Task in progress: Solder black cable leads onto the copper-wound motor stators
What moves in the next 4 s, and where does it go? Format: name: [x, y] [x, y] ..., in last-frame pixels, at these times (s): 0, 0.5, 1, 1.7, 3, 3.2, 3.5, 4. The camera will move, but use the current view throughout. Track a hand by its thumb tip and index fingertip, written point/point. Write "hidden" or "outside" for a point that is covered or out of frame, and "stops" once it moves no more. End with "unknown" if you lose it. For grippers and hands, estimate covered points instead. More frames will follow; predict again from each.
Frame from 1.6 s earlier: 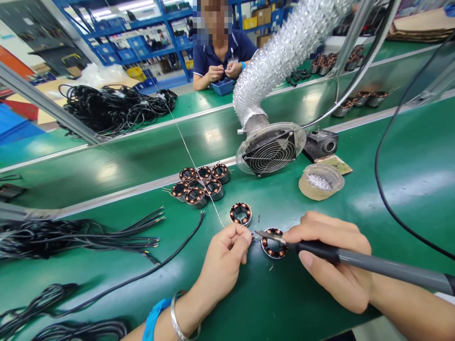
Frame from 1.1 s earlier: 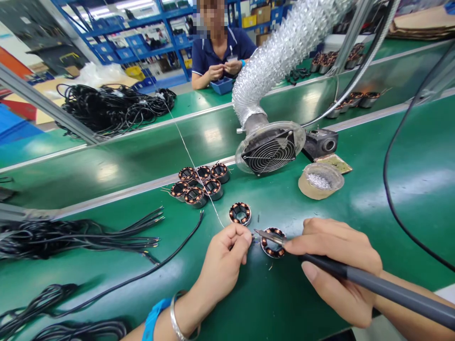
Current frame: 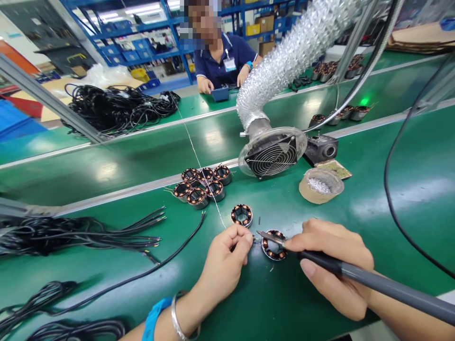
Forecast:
soldering iron: [338, 267] [339, 270] [341, 271] [285, 251] [288, 249] [284, 250] [286, 257] [348, 268]
black cable with stripped leads: [252, 239] [252, 239] [253, 238] [249, 240] [254, 245] stops
left hand: [253, 235]/[251, 246] [253, 235]/[251, 248] [253, 235]/[251, 248] [253, 234]/[249, 252] [256, 241]/[248, 255] [256, 241]/[248, 254] [258, 238]/[246, 253] [254, 241]/[249, 257]
right hand: [308, 259]/[288, 252] [308, 259]/[286, 254] [311, 258]/[289, 252] [263, 237]/[250, 238] [268, 244]/[257, 234] [267, 244]/[255, 237] [272, 246]/[257, 245] [313, 261]/[293, 243]

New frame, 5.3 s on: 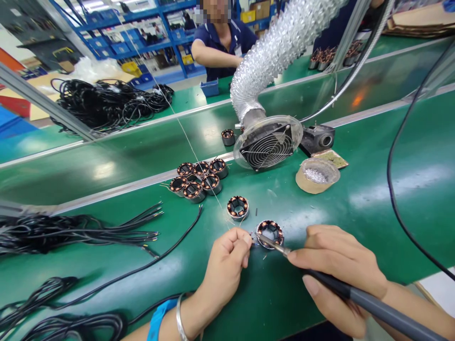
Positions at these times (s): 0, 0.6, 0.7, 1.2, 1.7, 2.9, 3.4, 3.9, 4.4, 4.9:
soldering iron: [345, 291] [336, 270] [321, 256] [300, 260] [296, 273] [349, 272] [350, 269] [350, 322] [367, 316] [373, 267]
black cable with stripped leads: [252, 239] [252, 240] [252, 242] [253, 242] [256, 248] [253, 241] stops
left hand: [251, 234]/[249, 249] [253, 236]/[250, 252] [252, 236]/[250, 258] [253, 241]/[252, 255] [264, 240]/[252, 255] [256, 235]/[247, 252] stops
right hand: [312, 274]/[291, 267] [304, 250]/[290, 235] [292, 238]/[280, 227] [273, 245]/[262, 250] [270, 251]/[259, 258] [310, 260]/[288, 244] [318, 265]/[300, 258] [313, 294]/[289, 289] [326, 289]/[303, 277] [331, 238]/[321, 228]

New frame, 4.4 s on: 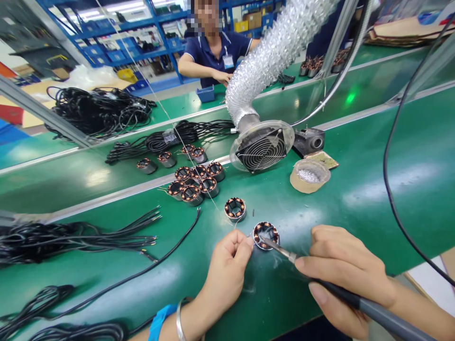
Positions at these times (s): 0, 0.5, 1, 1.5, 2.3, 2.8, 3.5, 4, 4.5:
soldering iron: [354, 301] [358, 256] [337, 227] [346, 305] [343, 307] [341, 313] [352, 308] [362, 227] [291, 252]
right hand: [319, 280]/[296, 270] [322, 233]/[311, 223] [312, 206]/[302, 202] [315, 283]/[291, 271] [319, 283]/[296, 274] [310, 289]/[288, 283] [319, 283]/[298, 273] [332, 209]/[329, 197] [267, 244]/[261, 240]

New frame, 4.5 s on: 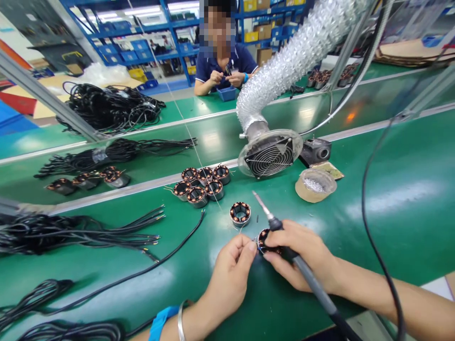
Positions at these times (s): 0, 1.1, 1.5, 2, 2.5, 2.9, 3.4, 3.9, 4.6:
soldering iron: [299, 261] [293, 248] [290, 250] [290, 250] [288, 252] [287, 252] [289, 253] [282, 244] [294, 256]
copper-wound motor stator: [267, 242] [270, 240] [269, 241] [269, 242] [267, 243] [266, 243] [266, 243] [271, 249] [278, 258]
black cable with stripped leads: [255, 243] [245, 246] [245, 246] [249, 243] [243, 246] [244, 245] [243, 246] [243, 246] [244, 336]
left hand: [256, 239]/[252, 257] [260, 246]/[251, 255] [263, 244]/[258, 258] [253, 240]/[249, 248] [258, 246]/[255, 254] [253, 243]/[252, 258] [256, 243]/[251, 258] [250, 242]/[253, 254] [226, 208]/[229, 213]
right hand: [273, 251]/[268, 247] [274, 242]/[266, 235] [272, 243]/[263, 238] [272, 246]/[263, 240] [270, 245]/[260, 241] [271, 244]/[261, 242] [271, 244]/[264, 243] [264, 242]/[254, 237] [275, 256]/[268, 238]

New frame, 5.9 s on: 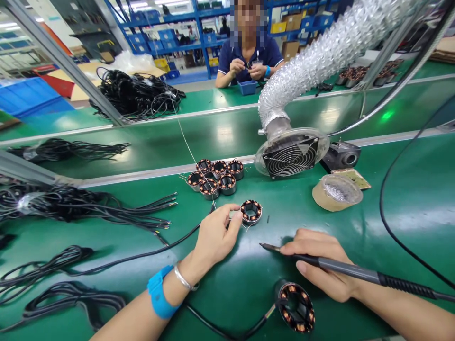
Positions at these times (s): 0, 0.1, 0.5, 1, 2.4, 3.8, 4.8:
soldering iron: [323, 262] [322, 264] [319, 267] [320, 259] [304, 238] [292, 243] [297, 229]
copper-wound motor stator: [250, 212] [250, 212] [250, 212] [250, 212] [257, 227] [269, 236] [269, 238]
left hand: [239, 214]/[240, 210] [239, 214]/[240, 210] [239, 214]/[240, 210] [239, 214]/[240, 210] [248, 230]/[243, 239] [260, 245]/[247, 253] [262, 261]/[254, 274]
right hand: [301, 262]/[283, 254] [301, 263]/[282, 254] [297, 266]/[279, 258] [299, 257]/[282, 249] [283, 225]/[277, 221] [273, 248]/[267, 229] [287, 210]/[280, 211]

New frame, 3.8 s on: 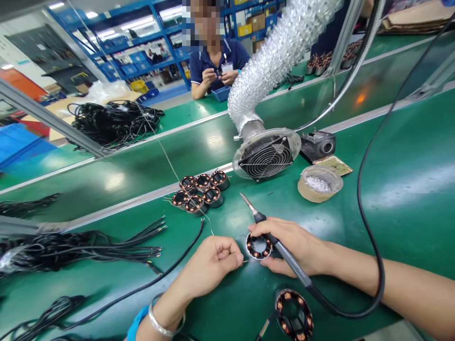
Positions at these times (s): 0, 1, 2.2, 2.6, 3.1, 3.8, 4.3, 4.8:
soldering iron: [281, 248] [289, 230] [302, 249] [303, 251] [301, 250] [305, 251] [293, 239] [289, 246]
copper-wound motor stator: [259, 245] [259, 247] [258, 254] [258, 254] [258, 254] [253, 252] [251, 256] [254, 258]
left hand: [250, 258]/[240, 268] [254, 275]/[250, 289] [274, 273]/[254, 247] [275, 273]/[254, 247] [273, 273]/[254, 248] [266, 269]/[255, 241] [261, 277]/[261, 242] [254, 293]/[251, 250]
right hand: [265, 257]/[254, 239] [276, 212]/[270, 214] [282, 248]/[272, 229] [281, 248]/[270, 228] [282, 247]/[270, 228] [275, 246]/[268, 236] [262, 259]/[261, 234] [266, 277]/[253, 242]

